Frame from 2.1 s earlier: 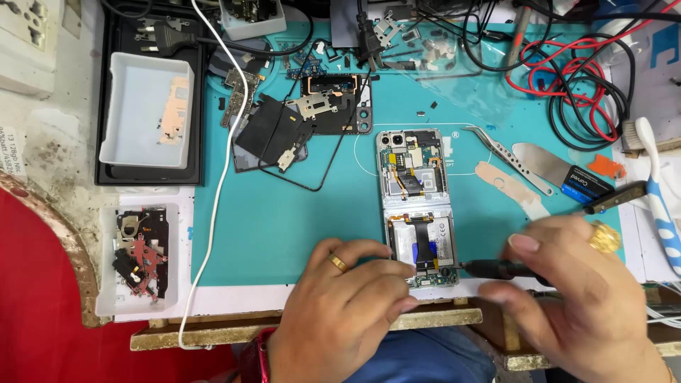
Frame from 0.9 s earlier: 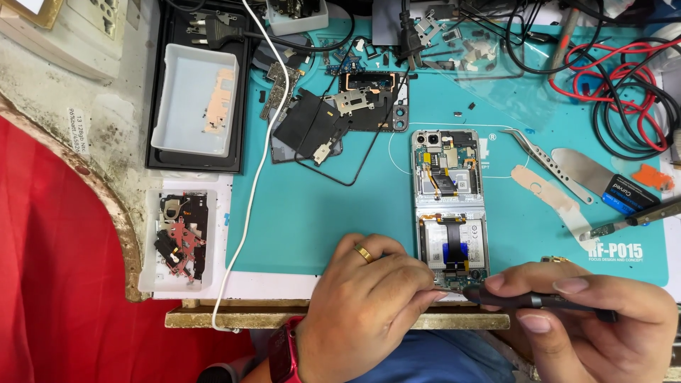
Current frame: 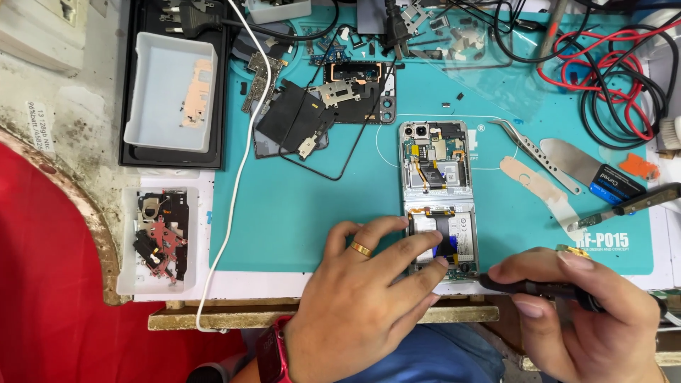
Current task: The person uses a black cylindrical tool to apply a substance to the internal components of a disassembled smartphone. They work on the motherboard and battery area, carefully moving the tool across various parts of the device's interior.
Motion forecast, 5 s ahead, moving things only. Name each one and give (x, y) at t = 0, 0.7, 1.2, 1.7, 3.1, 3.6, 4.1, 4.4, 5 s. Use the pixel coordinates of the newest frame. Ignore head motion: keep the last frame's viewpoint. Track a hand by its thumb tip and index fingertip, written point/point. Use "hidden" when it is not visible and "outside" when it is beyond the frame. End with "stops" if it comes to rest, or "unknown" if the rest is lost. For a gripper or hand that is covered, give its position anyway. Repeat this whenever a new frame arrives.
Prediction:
black precision screwdriver: (541, 289) (530, 295) (516, 290) (515, 294) (680, 182) stops
opened foldable smartphone: (437, 201) (438, 200) (439, 201) (440, 201) (451, 204) (449, 214) (452, 215) (460, 221) (444, 221)
left hand: (435, 291)/(443, 264) (434, 279)/(444, 263) (434, 279)/(443, 265) (433, 279)/(443, 266) (450, 250)/(419, 173) (453, 248)/(415, 165) (460, 266)/(437, 172) (469, 290)/(437, 166) (404, 266)/(464, 178)
right hand: (535, 300)/(575, 256) (526, 301)/(537, 262) (511, 313)/(524, 262) (514, 318)/(526, 271) (498, 301)/(506, 211) (553, 304)/(509, 228) (481, 242)/(470, 195) (469, 246)/(463, 198) (546, 323)/(494, 264)

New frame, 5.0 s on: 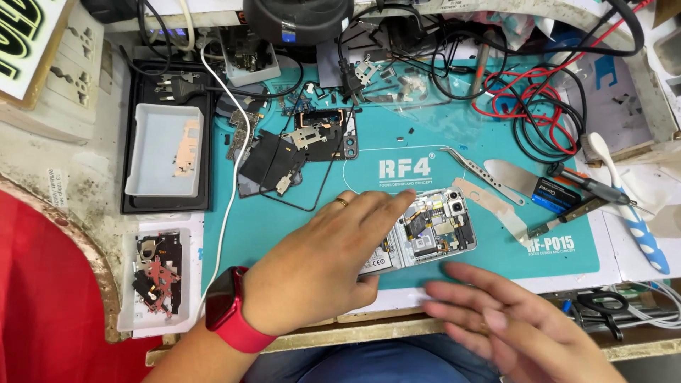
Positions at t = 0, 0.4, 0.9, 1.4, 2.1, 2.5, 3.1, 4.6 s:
curved metal tweezers: (487, 177) (487, 177) (487, 177) (487, 177) (469, 164) (521, 167) (499, 199) (570, 163)
left hand: (371, 279)/(409, 197) (371, 270)/(411, 204) (410, 262)/(407, 203) (407, 265)/(406, 210) (406, 267)/(407, 213) (398, 246)/(393, 207) (369, 222)/(368, 198) (470, 373)/(456, 376)
right hand: (487, 315)/(447, 269) (556, 263)/(563, 240) (470, 216)/(471, 217) (571, 175)/(578, 148) (480, 168)/(481, 153) (529, 175)/(525, 161) (547, 199)/(501, 192) (591, 180)/(578, 157)

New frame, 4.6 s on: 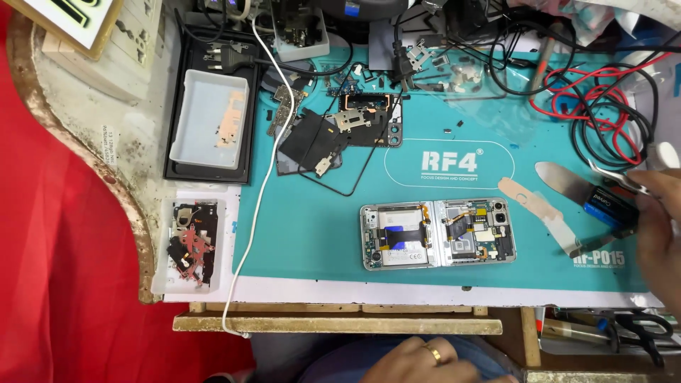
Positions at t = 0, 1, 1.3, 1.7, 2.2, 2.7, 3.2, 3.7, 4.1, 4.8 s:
curved metal tweezers: (626, 180) (594, 190) stops
left hand: outside (415, 262)/(425, 228) (421, 263)/(426, 226) (422, 260)/(426, 226) (421, 256)/(425, 226) (415, 266)/(418, 228) (410, 259)/(415, 226) (410, 260)/(415, 226) (410, 259)/(416, 227) (406, 256)/(413, 223)
right hand: (648, 200)/(636, 174) (523, 233)/(511, 225) (530, 266)/(514, 248) (500, 287)/(488, 275) (481, 270)/(469, 255) (461, 259)/(456, 259) (458, 259)/(464, 263) (462, 264)/(463, 263) (469, 249)/(439, 225) (476, 251)/(433, 224)

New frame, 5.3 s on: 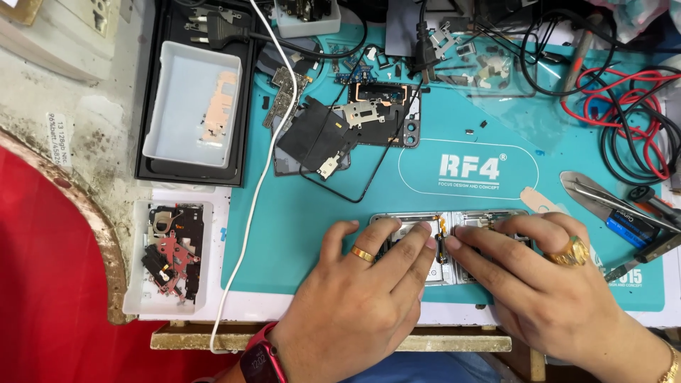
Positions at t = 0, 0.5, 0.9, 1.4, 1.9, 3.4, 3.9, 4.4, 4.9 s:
left hand: (422, 277)/(432, 239) (421, 276)/(431, 238) (420, 273)/(431, 237) (420, 275)/(432, 238) (445, 277)/(466, 244) (485, 291)/(500, 262) (458, 276)/(476, 252) (407, 266)/(433, 245) (390, 289)/(399, 249)
right hand: (494, 279)/(452, 242) (490, 287)/(483, 282) (484, 287)/(477, 276) (564, 264)/(559, 282) (540, 316)/(531, 315) (551, 310)/(537, 311) (530, 321)/(525, 314) (545, 322)/(540, 318) (539, 325)/(531, 320)

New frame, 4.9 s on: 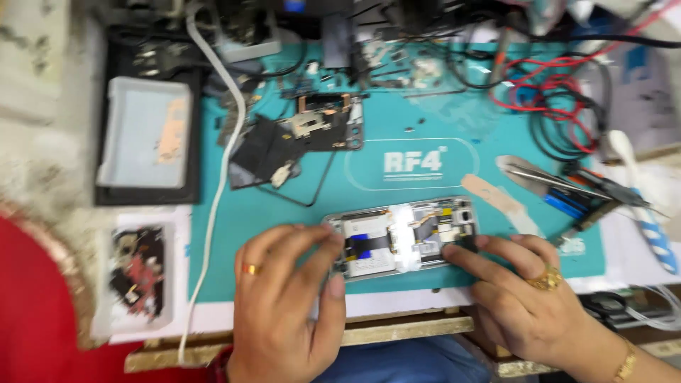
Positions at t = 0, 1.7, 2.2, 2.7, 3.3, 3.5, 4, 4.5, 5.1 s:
black precision screwdriver: (609, 187) hidden hidden hidden (292, 109) (287, 113) (289, 95) (336, 86) (529, 137)
black wireless charging coil cover: (266, 152) (266, 152) (271, 142) (272, 150) (260, 146) (262, 146) (264, 135) (316, 138) (356, 226)
left hand: (335, 279)/(342, 243) (226, 224)/(236, 203) (272, 180)/(279, 175) (245, 192)/(256, 168) (253, 206)/(250, 176) (252, 206)/(248, 175) (255, 206)/(244, 175) (256, 205)/(243, 171) (330, 237)/(322, 245)

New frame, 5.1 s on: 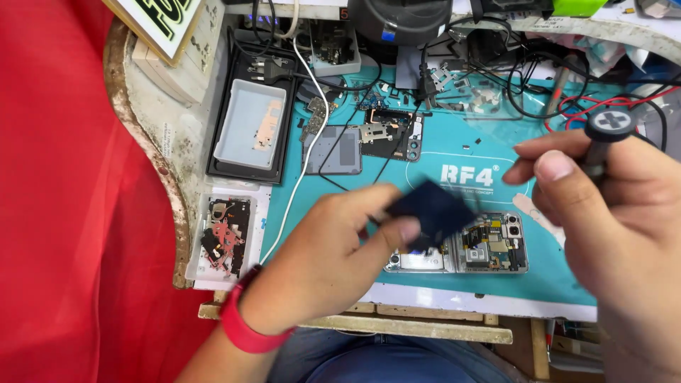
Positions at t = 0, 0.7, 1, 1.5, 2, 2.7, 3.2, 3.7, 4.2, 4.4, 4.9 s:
black precision screwdriver: (598, 154) (471, 227) (461, 235) (456, 234) (452, 229) (443, 293) (435, 345) (426, 339) (427, 304) (427, 303) (420, 295)
black wireless charging coil cover: (431, 215) (422, 233) (415, 239) (411, 238) (413, 238) (411, 238) (412, 235) (411, 231) (409, 231) stops
left hand: (411, 219)/(399, 227) (340, 232)/(350, 202) (336, 244)/(356, 209) (352, 256)/(378, 234) (369, 259)/(391, 228) (367, 262)/(390, 233) (371, 252)/(388, 235) (376, 247)/(387, 229) (376, 246)/(386, 228) (377, 245)/(387, 229) (373, 248)/(384, 223)
right hand: (529, 165)/(508, 157) (438, 235)/(434, 222) (431, 242)/(422, 225) (428, 242)/(416, 218) (427, 239)/(420, 209) (457, 235)/(456, 215) (425, 303)/(423, 299) (420, 289)/(417, 294) (432, 263)/(416, 260) (437, 263)/(413, 257) (444, 257)/(411, 248)

